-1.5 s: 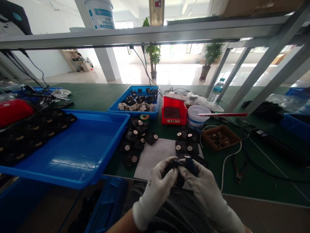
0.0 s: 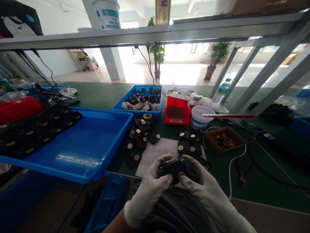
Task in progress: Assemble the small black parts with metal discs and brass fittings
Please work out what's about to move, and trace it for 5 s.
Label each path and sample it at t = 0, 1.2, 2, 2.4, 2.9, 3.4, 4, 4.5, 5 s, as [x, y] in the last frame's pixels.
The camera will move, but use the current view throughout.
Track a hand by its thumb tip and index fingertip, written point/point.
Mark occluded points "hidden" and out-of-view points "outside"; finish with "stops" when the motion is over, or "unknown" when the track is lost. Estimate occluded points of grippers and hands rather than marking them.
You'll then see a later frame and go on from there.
small blue hand tool: [189, 169] [186, 168] [189, 176] [187, 172] [179, 153] [179, 152] [187, 137] [180, 143] [179, 143]
black square part with metal disc: [171, 171] [167, 177] [169, 182] [168, 178] [165, 159] [165, 160] [165, 150] stops
left hand: [174, 175]/[171, 158] [174, 182]/[172, 166] [173, 187]/[173, 167] [171, 181]/[173, 162] [169, 161]/[170, 150] [172, 164]/[169, 149] [168, 153]/[169, 140] [168, 150]/[167, 141] [167, 147]/[166, 141]
right hand: [177, 173]/[181, 157] [186, 163]/[182, 163] [175, 173]/[178, 181] [176, 167]/[176, 173] [170, 152]/[173, 155] [166, 159]/[170, 146] [177, 139]/[179, 136] [173, 143]/[172, 146] [172, 142]/[172, 146]

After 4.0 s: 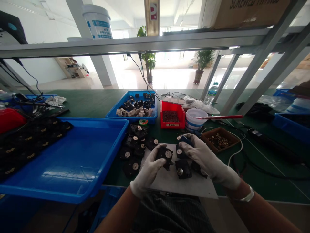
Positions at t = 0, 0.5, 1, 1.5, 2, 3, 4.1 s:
small blue hand tool: [186, 140] [179, 147] [177, 147] [175, 147] [175, 147] [177, 148] [177, 149]
left hand: [168, 159]/[167, 145] [168, 155]/[165, 146] [166, 152]/[164, 146] [167, 152]/[165, 144] [167, 153]/[166, 144] [167, 154]/[166, 145] [167, 156]/[166, 145]
right hand: [176, 144]/[177, 141] [172, 147]/[171, 151] [170, 147]/[171, 151] [169, 147]/[169, 152] [169, 148]/[170, 152] stops

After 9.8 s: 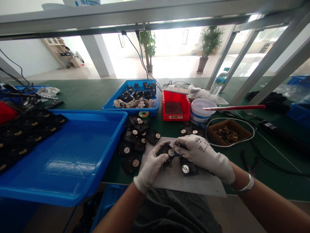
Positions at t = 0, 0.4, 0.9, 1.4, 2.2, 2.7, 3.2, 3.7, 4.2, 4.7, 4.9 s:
small blue hand tool: [179, 150] [179, 149] [191, 141] [227, 141] [224, 158] [207, 152] [207, 160] [199, 163] [196, 162] [206, 148] [205, 152]
black square part with metal disc: [167, 154] [167, 154] [167, 153] [151, 148] [153, 151] stops
black square part with metal disc: [189, 168] [189, 168] [189, 168] [189, 168] [188, 166] [196, 169] [191, 171] [187, 167] [186, 166] [178, 160] [177, 164]
left hand: [171, 155]/[170, 142] [171, 156]/[171, 142] [167, 153]/[167, 140] [159, 151]/[162, 139] [188, 177]/[182, 150] [191, 179]/[190, 146] [195, 178]/[191, 158] [183, 169]/[186, 156] [183, 164]/[185, 154] [171, 158]/[173, 150] [178, 165]/[178, 161]
right hand: [175, 147]/[175, 149] [175, 147]/[174, 148] [182, 146]/[181, 136] [214, 144]/[210, 136] [206, 156]/[217, 166] [192, 159]/[186, 155] [194, 166]/[189, 162] [188, 164]/[184, 160] [187, 162]/[186, 161] [202, 144]/[198, 147] [201, 150]/[196, 149]

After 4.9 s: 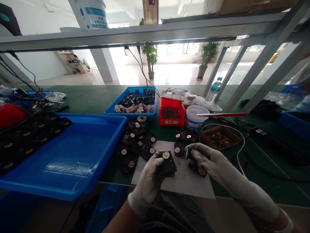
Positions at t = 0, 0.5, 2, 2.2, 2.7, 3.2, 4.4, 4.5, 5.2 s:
small blue hand tool: [192, 154] [187, 161] [183, 164] [181, 161] [179, 160] [179, 160] [179, 158] [181, 159] [175, 164]
black square part with metal disc: [167, 164] [170, 175] [164, 172] [164, 167] stops
left hand: [168, 165]/[169, 162] [168, 174]/[171, 162] [168, 177]/[167, 158] [168, 172]/[168, 156] [167, 171]/[167, 156] [168, 170]/[167, 156] [167, 170]/[167, 156] [167, 170]/[166, 155] [166, 173]/[167, 155]
right hand: [187, 151]/[185, 152] [177, 162]/[174, 165] [173, 164]/[170, 167] [171, 161]/[170, 163] [170, 160]/[170, 163] [170, 160]/[169, 162] [169, 156]/[171, 160] [177, 147]/[176, 158] [173, 158]/[173, 161]

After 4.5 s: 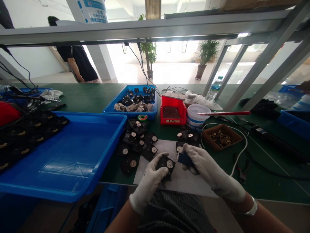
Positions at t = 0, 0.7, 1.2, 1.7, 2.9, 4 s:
small blue hand tool: [185, 159] [178, 164] [178, 165] [178, 164] [178, 165] hidden
left hand: [170, 169]/[169, 155] [170, 173]/[169, 155] [169, 171]/[169, 155] [170, 171]/[169, 155] [170, 172]/[169, 155] [165, 170]/[163, 153]
right hand: [180, 146]/[179, 158] [177, 158]/[176, 160] [175, 158]/[175, 160] [175, 159]/[175, 161] [175, 160]/[175, 162] [225, 172]/[217, 170]

